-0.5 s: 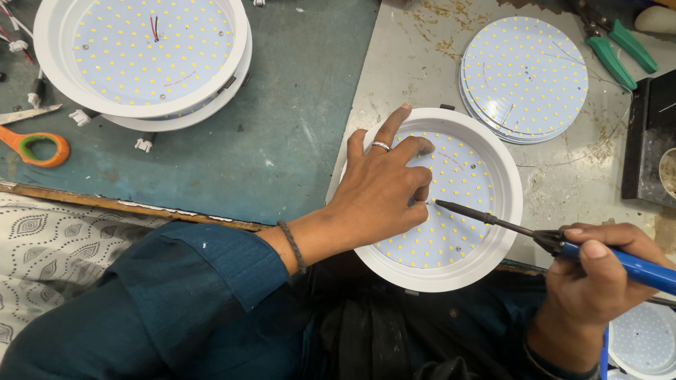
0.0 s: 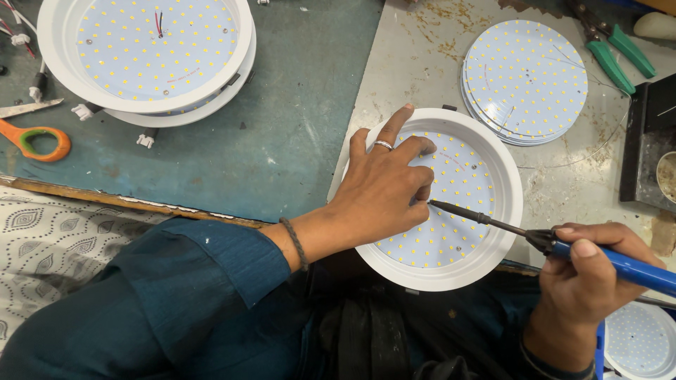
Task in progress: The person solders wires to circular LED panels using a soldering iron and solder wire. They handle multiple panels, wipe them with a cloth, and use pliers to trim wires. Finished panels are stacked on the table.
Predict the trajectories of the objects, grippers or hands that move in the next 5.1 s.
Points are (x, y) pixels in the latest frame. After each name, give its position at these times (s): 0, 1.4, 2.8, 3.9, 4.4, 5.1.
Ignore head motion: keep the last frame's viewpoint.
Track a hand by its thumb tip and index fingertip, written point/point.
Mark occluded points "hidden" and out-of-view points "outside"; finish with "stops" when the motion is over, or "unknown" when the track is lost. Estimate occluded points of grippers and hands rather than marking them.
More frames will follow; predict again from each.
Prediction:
blue-handled soldering iron: (547, 243) (567, 243) (556, 147) (545, 213) (538, 215) (548, 218)
round LED panel in white housing: hidden hidden outside (465, 207) (458, 200) (454, 197)
left hand: (415, 207)/(411, 206) (417, 210)/(411, 206) outside (444, 293)/(451, 255) (458, 203)/(466, 191) (456, 193)/(464, 189)
right hand: (588, 240)/(576, 245) (602, 251)/(608, 250) (571, 228)/(555, 219) (493, 243)/(541, 217) (502, 246)/(540, 224) (504, 246)/(545, 233)

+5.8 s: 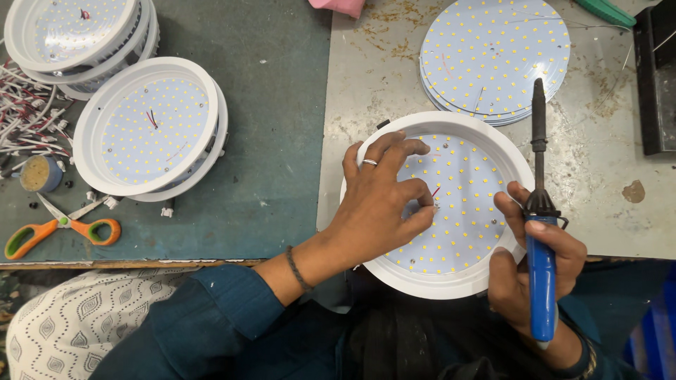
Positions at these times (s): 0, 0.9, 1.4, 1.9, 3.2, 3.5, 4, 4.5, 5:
blue-handled soldering iron: (541, 209) (623, 246) (574, 232) (585, 231) outside outside outside outside outside
right hand: (505, 248)/(535, 226) outside/(659, 251) (615, 232)/(610, 238) (630, 234)/(628, 237) outside outside outside outside outside

